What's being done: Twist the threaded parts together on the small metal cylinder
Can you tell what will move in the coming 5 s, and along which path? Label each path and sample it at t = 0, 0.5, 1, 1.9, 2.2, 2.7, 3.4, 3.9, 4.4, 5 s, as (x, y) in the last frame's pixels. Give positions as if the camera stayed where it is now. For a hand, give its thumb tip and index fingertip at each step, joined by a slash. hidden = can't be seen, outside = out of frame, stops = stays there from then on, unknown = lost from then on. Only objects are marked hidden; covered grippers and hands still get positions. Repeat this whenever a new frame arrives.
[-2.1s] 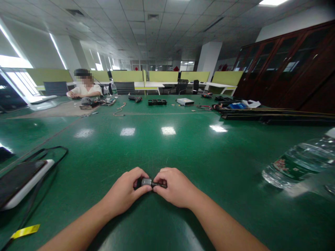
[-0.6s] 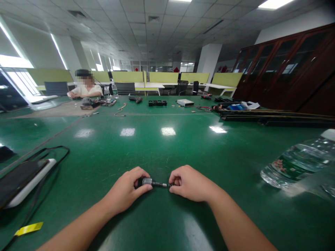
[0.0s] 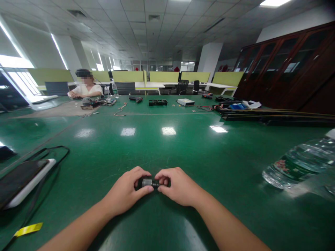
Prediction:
black coil spring: (161, 184) (160, 184) (160, 185) (160, 186) (161, 185) (178, 182) (172, 184) (164, 184) (159, 183) (158, 183)
right hand: (159, 189)/(154, 184) (160, 189)/(154, 186) (159, 190)/(155, 186) (155, 189)/(154, 187) (158, 190)/(156, 187) (177, 188)/(174, 184) (170, 189)/(168, 186) (161, 190)/(159, 186) (158, 186)/(152, 178) (158, 186)/(153, 179)

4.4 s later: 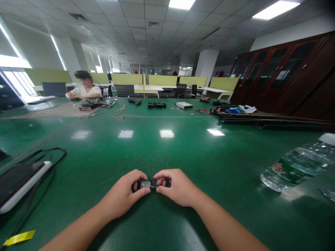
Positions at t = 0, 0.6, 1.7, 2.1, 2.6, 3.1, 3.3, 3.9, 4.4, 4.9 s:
black coil spring: (159, 187) (158, 187) (161, 188) (161, 189) (174, 187) (171, 187) (160, 188) stops
right hand: (158, 190)/(152, 181) (158, 190)/(152, 183) (157, 194)/(154, 189) (160, 194)/(155, 190) (171, 193)/(171, 189) (167, 194)/(166, 190) (161, 195)/(154, 185) (161, 193)/(154, 187) (157, 192)/(154, 189) (159, 193)/(157, 189)

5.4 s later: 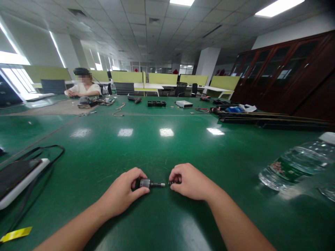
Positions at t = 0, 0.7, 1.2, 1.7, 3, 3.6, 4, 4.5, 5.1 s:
black coil spring: (173, 183) (159, 186) (159, 187) (159, 186) (163, 186) (158, 185) stops
right hand: (173, 186)/(170, 185) (158, 192)/(153, 186) (156, 192)/(153, 188) (155, 191)/(152, 189) (163, 190)/(158, 187) (155, 191)/(150, 179) (158, 189)/(151, 179) (155, 191)/(152, 188) (154, 190)/(150, 187)

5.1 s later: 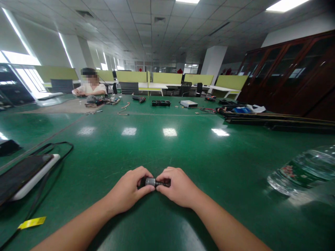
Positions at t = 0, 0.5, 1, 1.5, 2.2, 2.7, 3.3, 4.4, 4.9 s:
black coil spring: (163, 183) (163, 183) (165, 185) (169, 185) (174, 184) (164, 184) stops
right hand: (158, 188)/(155, 185) (159, 189)/(157, 187) (162, 189)/(159, 187) (167, 190)/(164, 188) (173, 190)/(171, 188) (165, 188)/(156, 178) (164, 189)/(158, 184) (159, 190)/(158, 189) (161, 190)/(160, 189)

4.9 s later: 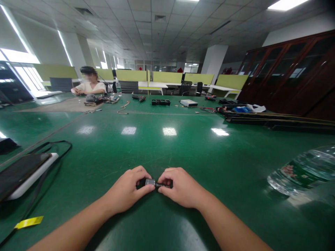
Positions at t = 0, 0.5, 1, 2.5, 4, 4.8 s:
black coil spring: (163, 185) (167, 186) (173, 185) (163, 186) stops
right hand: (160, 189)/(159, 188) (165, 191)/(163, 189) (171, 190)/(168, 188) (164, 189)/(157, 183) (160, 189)/(158, 185) (159, 189)/(155, 185)

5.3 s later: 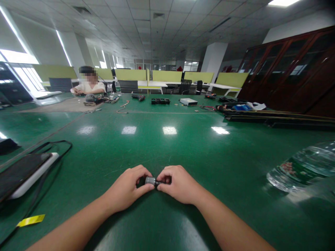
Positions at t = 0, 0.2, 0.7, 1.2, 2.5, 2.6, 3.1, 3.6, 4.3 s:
black coil spring: (164, 182) (163, 182) (166, 183) (179, 181) (163, 182) stops
right hand: (159, 188)/(156, 185) (160, 188)/(157, 185) (165, 189)/(162, 187) (179, 186)/(175, 184) (165, 187)/(157, 181) (165, 188)/(158, 182) (159, 186)/(156, 185) stops

